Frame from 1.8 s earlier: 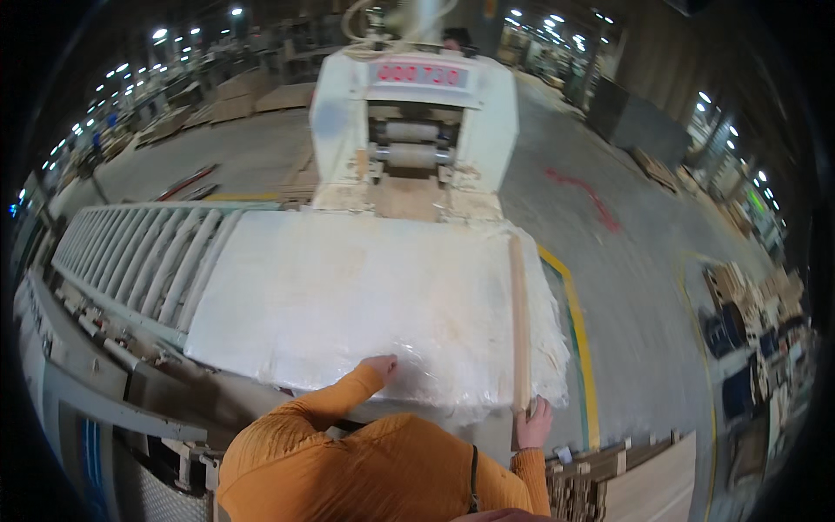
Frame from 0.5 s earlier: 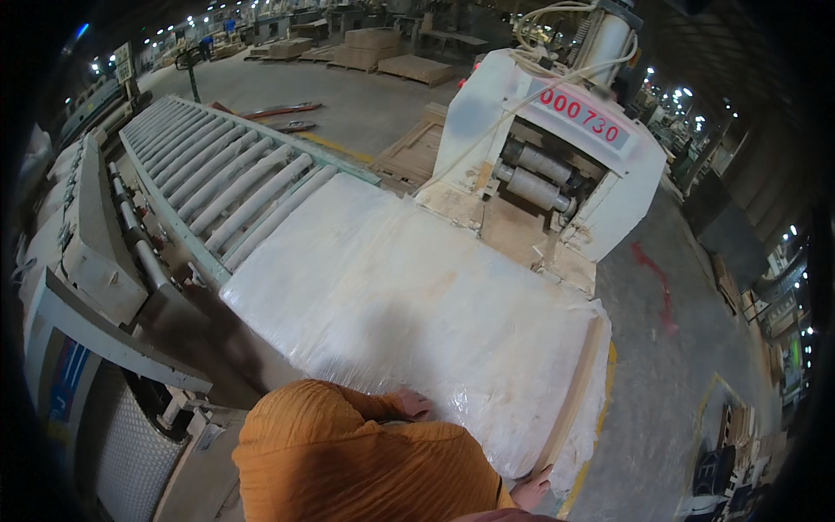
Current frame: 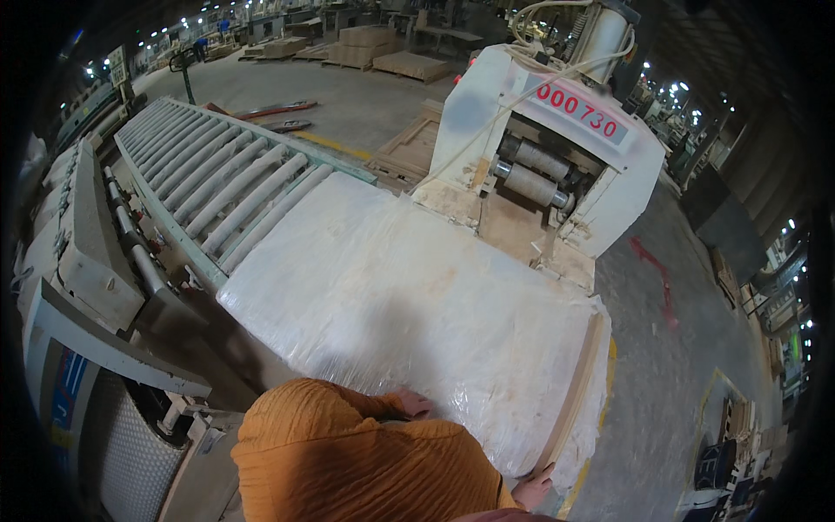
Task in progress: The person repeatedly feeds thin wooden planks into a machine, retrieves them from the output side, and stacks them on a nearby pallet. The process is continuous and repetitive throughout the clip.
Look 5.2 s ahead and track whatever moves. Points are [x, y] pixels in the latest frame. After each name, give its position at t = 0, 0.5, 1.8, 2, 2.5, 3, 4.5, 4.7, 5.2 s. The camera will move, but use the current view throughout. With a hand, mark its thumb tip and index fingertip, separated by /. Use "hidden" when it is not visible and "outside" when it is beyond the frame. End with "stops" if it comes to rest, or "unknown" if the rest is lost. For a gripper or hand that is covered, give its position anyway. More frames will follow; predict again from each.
pair of thin wooden planks: hidden hidden [565, 210] [565, 210] [565, 210] [566, 229] [543, 456] [537, 483] [526, 501]
left hand: [422, 415]/[426, 411] [424, 415]/[430, 410] [456, 351]/[453, 355] [481, 315]/[479, 320] [493, 257]/[493, 266] [533, 232]/[521, 233] [465, 444]/[463, 436] [451, 474]/[455, 466] [454, 494]/[460, 482]
right hand: [534, 477]/[558, 464] [533, 477]/[558, 465] [527, 478]/[553, 467] [527, 478]/[555, 472] [525, 478]/[551, 472] [525, 478]/[549, 473] [466, 482]/[455, 477] [469, 495]/[450, 489] [482, 509]/[480, 493]

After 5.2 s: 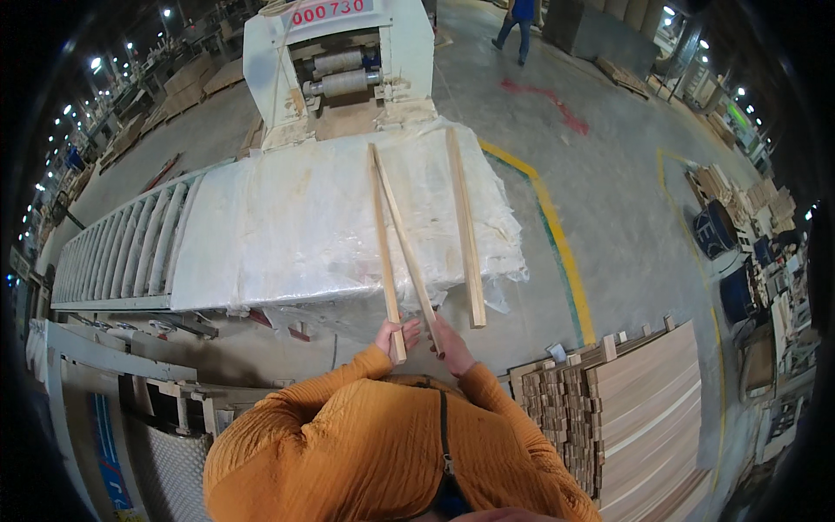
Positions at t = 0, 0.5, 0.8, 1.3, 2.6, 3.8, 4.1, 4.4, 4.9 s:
pair of thin wooden planks: [395, 248] [394, 256] [392, 242] [432, 209] hidden hidden hidden hidden hidden
left hand: [400, 323]/[404, 313] [407, 325]/[420, 326] [414, 329]/[418, 322] [450, 300]/[453, 307] [383, 288]/[389, 291] [380, 273]/[385, 285] stops
right hand: [436, 324]/[430, 314] [413, 343]/[413, 338] [416, 348]/[421, 329] [453, 316]/[463, 307] [477, 292]/[491, 300] [453, 296]/[485, 284] stops

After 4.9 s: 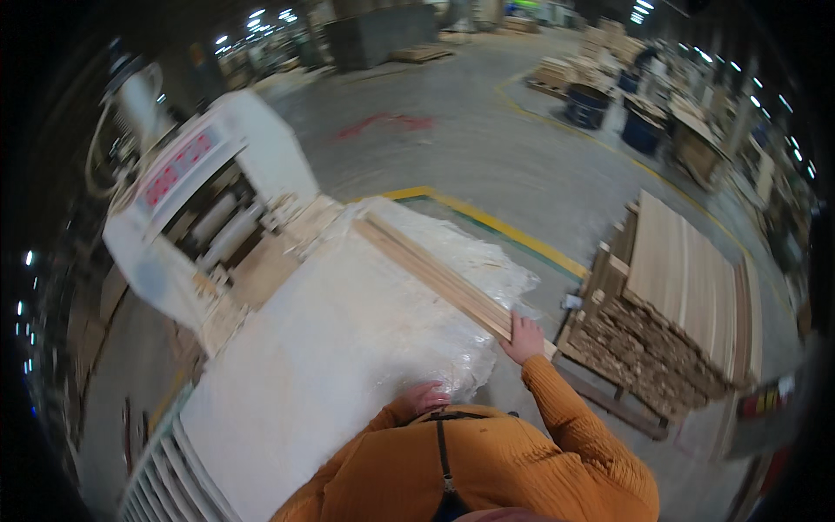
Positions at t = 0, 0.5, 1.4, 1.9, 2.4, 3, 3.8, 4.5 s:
pair of pale thin wooden planks: hidden hidden hidden [205, 256] [205, 256] [205, 256] [205, 256] [255, 282]
left hand: [432, 385]/[443, 382] [438, 381]/[449, 382] [437, 381]/[449, 381] [437, 381]/[448, 381] [437, 381]/[449, 381] [436, 381]/[449, 381] [266, 313]/[281, 310] [285, 288]/[289, 301]
right hand: [504, 342]/[517, 312] [506, 340]/[519, 307] [506, 339]/[518, 307] [505, 340]/[518, 307] [505, 340]/[518, 307] [504, 338]/[518, 307] [546, 327]/[530, 331] [543, 327]/[527, 330]

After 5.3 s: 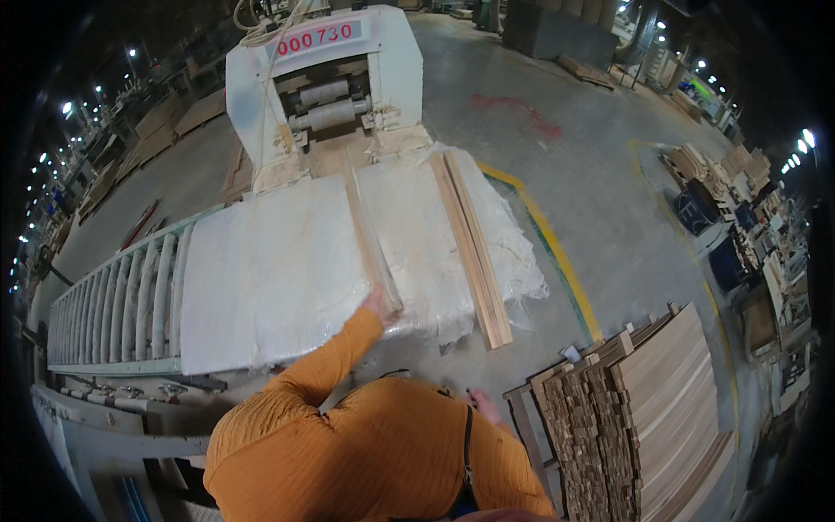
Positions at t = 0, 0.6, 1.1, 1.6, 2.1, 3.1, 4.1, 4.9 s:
pair of pale thin wooden planks: [369, 241] [393, 334] [414, 316] [446, 254] [452, 225] hidden hidden hidden
left hand: [380, 277]/[396, 292] [386, 372]/[423, 372] [414, 372]/[435, 385] [427, 304]/[442, 313] [467, 298]/[465, 300] [429, 309]/[433, 316] [425, 313]/[430, 321] [399, 256]/[409, 261]
right hand: [471, 388]/[466, 391] [399, 366]/[397, 374] [418, 382]/[429, 371] [447, 367]/[459, 361] [477, 321]/[494, 304] [468, 325]/[489, 300] [465, 327]/[486, 304] [472, 331]/[493, 307]

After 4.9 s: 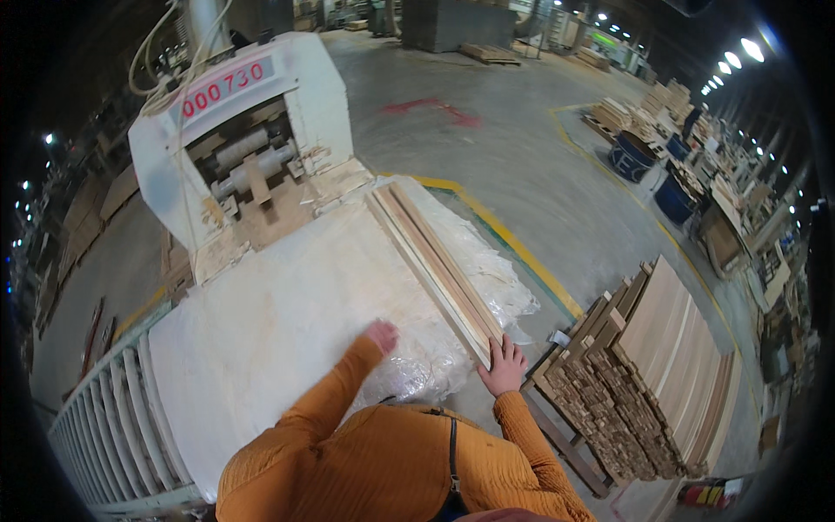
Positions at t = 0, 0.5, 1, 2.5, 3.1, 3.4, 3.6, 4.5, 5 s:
bundle of thin wooden planks: [441, 270] [441, 270] [441, 270] [441, 270] [441, 270] [441, 270] [441, 270] [437, 295] [436, 293]
pair of thin wooden planks: [257, 180] [257, 180] [262, 194] [395, 361] [436, 410] [448, 408] [448, 395] [435, 301] hidden
left hand: [379, 316]/[391, 318] [265, 248]/[278, 249] [286, 212]/[275, 225] [416, 390]/[427, 388] [442, 434]/[451, 416] [464, 421]/[483, 419] [447, 398]/[466, 400] [441, 318]/[429, 311] [436, 315]/[430, 315]
right hand: [481, 369]/[494, 339] [482, 369]/[496, 339] [481, 369]/[496, 340] [451, 399]/[439, 401] [471, 422]/[465, 412] [472, 436]/[469, 428] [480, 439]/[480, 426] [533, 385]/[538, 379] [496, 374]/[527, 357]

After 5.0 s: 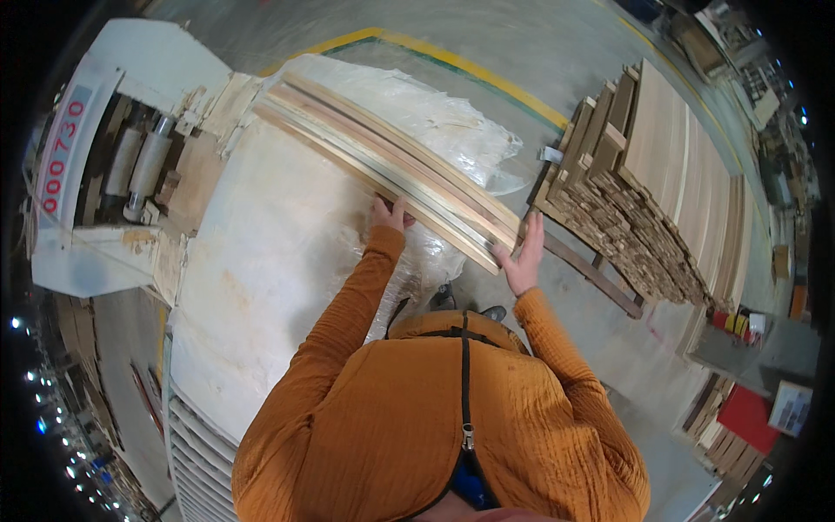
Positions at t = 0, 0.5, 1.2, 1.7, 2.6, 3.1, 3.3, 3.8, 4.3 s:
bundle of thin wooden planks: [391, 170] [384, 157] [557, 265] [660, 282] [723, 267] [716, 255] [722, 247] [727, 237] [728, 240]
left hand: [402, 197]/[396, 197] [415, 212]/[403, 208] [478, 234]/[494, 198] [641, 231]/[642, 214] [727, 245]/[714, 247] [726, 237]/[709, 227] [731, 232]/[714, 218] [735, 225]/[718, 209] [699, 267]/[696, 267]
right hand: [496, 247]/[527, 215] [485, 265]/[488, 204] [624, 362]/[639, 310] [664, 387]/[672, 358] [703, 335]/[697, 339] [693, 331]/[680, 324] [700, 318]/[692, 310] [705, 307]/[699, 298] [692, 339]/[681, 336]

